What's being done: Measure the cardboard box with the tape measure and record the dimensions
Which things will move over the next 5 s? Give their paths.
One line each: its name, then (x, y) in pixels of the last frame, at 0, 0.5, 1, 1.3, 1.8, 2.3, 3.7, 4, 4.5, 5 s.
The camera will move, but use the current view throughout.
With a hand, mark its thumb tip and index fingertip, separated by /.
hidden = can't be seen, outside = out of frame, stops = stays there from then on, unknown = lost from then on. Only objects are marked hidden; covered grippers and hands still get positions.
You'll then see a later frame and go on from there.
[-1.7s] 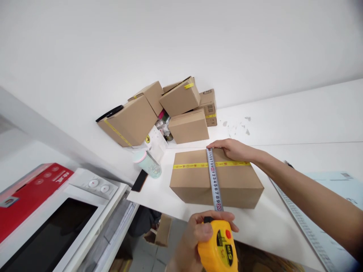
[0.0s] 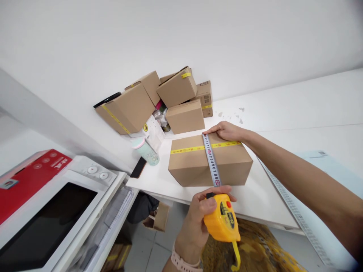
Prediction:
yellow tape measure: (222, 218) (225, 220) (246, 224) (173, 192) (157, 185) (167, 174) (200, 151) stops
black and clear pen: hidden hidden (287, 154) (287, 154) (287, 154) (290, 160) (304, 155) (305, 148) (299, 147) (298, 148)
left hand: (215, 203)/(231, 191) (222, 208)/(233, 193) (266, 256)/(231, 182) (174, 193)/(169, 169) (153, 178)/(154, 165) (178, 170)/(161, 156) (297, 179)/(279, 162) (298, 178)/(280, 160) stops
right hand: (217, 135)/(203, 135) (210, 130)/(205, 131) (250, 189)/(235, 182) (267, 159)/(254, 152) (247, 174)/(246, 150) (283, 164)/(284, 163) (272, 145)/(274, 148) (270, 146)/(276, 152) (271, 150)/(278, 154) (271, 149)/(278, 155)

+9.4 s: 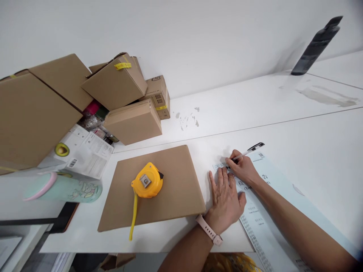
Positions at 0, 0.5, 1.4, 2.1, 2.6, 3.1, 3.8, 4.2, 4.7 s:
yellow tape measure: (147, 181) (147, 181) (147, 181) (147, 181) (147, 181) (148, 188) (86, 199) (89, 197) (91, 194)
black and clear pen: (246, 153) (245, 154) (245, 153) (234, 172) (232, 179) (232, 179) hidden hidden hidden
left hand: (246, 192)/(232, 174) (246, 191)/(232, 173) (246, 191)/(232, 173) (239, 191)/(233, 176) (204, 239)/(211, 233) (153, 200)/(144, 179) (68, 199)/(87, 193) (75, 195)/(89, 192) (76, 192)/(91, 190)
right hand: (226, 159)/(232, 163) (227, 159)/(232, 163) (227, 160)/(232, 163) (233, 162)/(219, 154) (236, 149)/(232, 139) (157, 176)/(152, 172) (190, 167)/(200, 172) (183, 173)/(194, 174) (188, 170)/(195, 177)

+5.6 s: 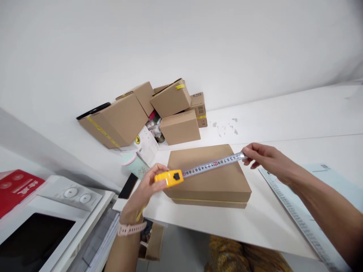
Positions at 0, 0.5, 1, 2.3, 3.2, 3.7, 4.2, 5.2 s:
yellow tape measure: (169, 179) (244, 240) (261, 259) (177, 188) (191, 158) (243, 216) (241, 243) outside
cardboard box with yellow tape stripe: (205, 177) (205, 177) (205, 177) (226, 173) (226, 161) (220, 166) stops
left hand: (168, 184)/(171, 173) (249, 253)/(247, 213) outside/(260, 233) (180, 185)/(171, 172) (197, 152)/(188, 144) (248, 223)/(250, 195) (242, 256)/(242, 218) outside/(262, 255)
right hand: (239, 147)/(245, 159) (211, 141)/(221, 146) (212, 146)/(216, 150) (262, 139)/(239, 141) (243, 132)/(241, 134) (246, 130)/(243, 124) (235, 141)/(229, 131) (247, 189)/(224, 141)

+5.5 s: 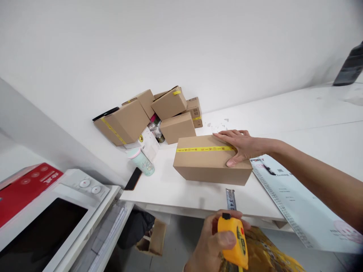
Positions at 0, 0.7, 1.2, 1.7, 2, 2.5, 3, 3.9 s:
yellow tape measure: (233, 240) (211, 163) (207, 166) (204, 158) (204, 159) (217, 209) (213, 208) (183, 192)
cardboard box with yellow tape stripe: (211, 160) (213, 167) (211, 163) (212, 167) (212, 166) (213, 163) (212, 170) (214, 173)
left hand: (233, 242)/(237, 216) (206, 150)/(216, 149) (202, 153)/(217, 156) (196, 145)/(215, 147) (197, 144)/(215, 147) (218, 212)/(222, 188) (207, 203)/(219, 187) (179, 185)/(181, 171)
right hand: (225, 164)/(211, 134) (228, 186)/(217, 138) (220, 172)/(211, 137) (217, 167)/(209, 139) (215, 165)/(209, 141) (216, 151)/(206, 138) (217, 146)/(207, 142) (234, 176)/(215, 145)

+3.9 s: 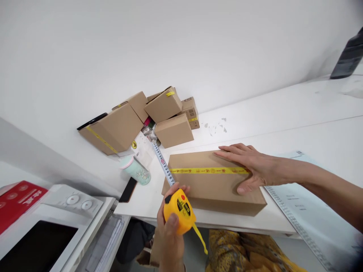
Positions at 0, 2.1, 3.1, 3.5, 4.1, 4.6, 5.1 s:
yellow tape measure: (180, 212) (219, 214) (196, 143) stops
cardboard box with yellow tape stripe: (214, 181) (200, 155) stops
black and clear pen: (269, 168) (269, 168) (287, 145) (288, 152) (285, 152) stops
left hand: (173, 208)/(176, 186) (216, 215)/(205, 187) (223, 157)/(222, 143) (282, 183)/(268, 167) (276, 178)/(265, 165) stops
right hand: (237, 188)/(214, 151) (293, 183)/(283, 175) (268, 140)/(268, 144) (260, 146)/(259, 152) (257, 154)/(265, 160) stops

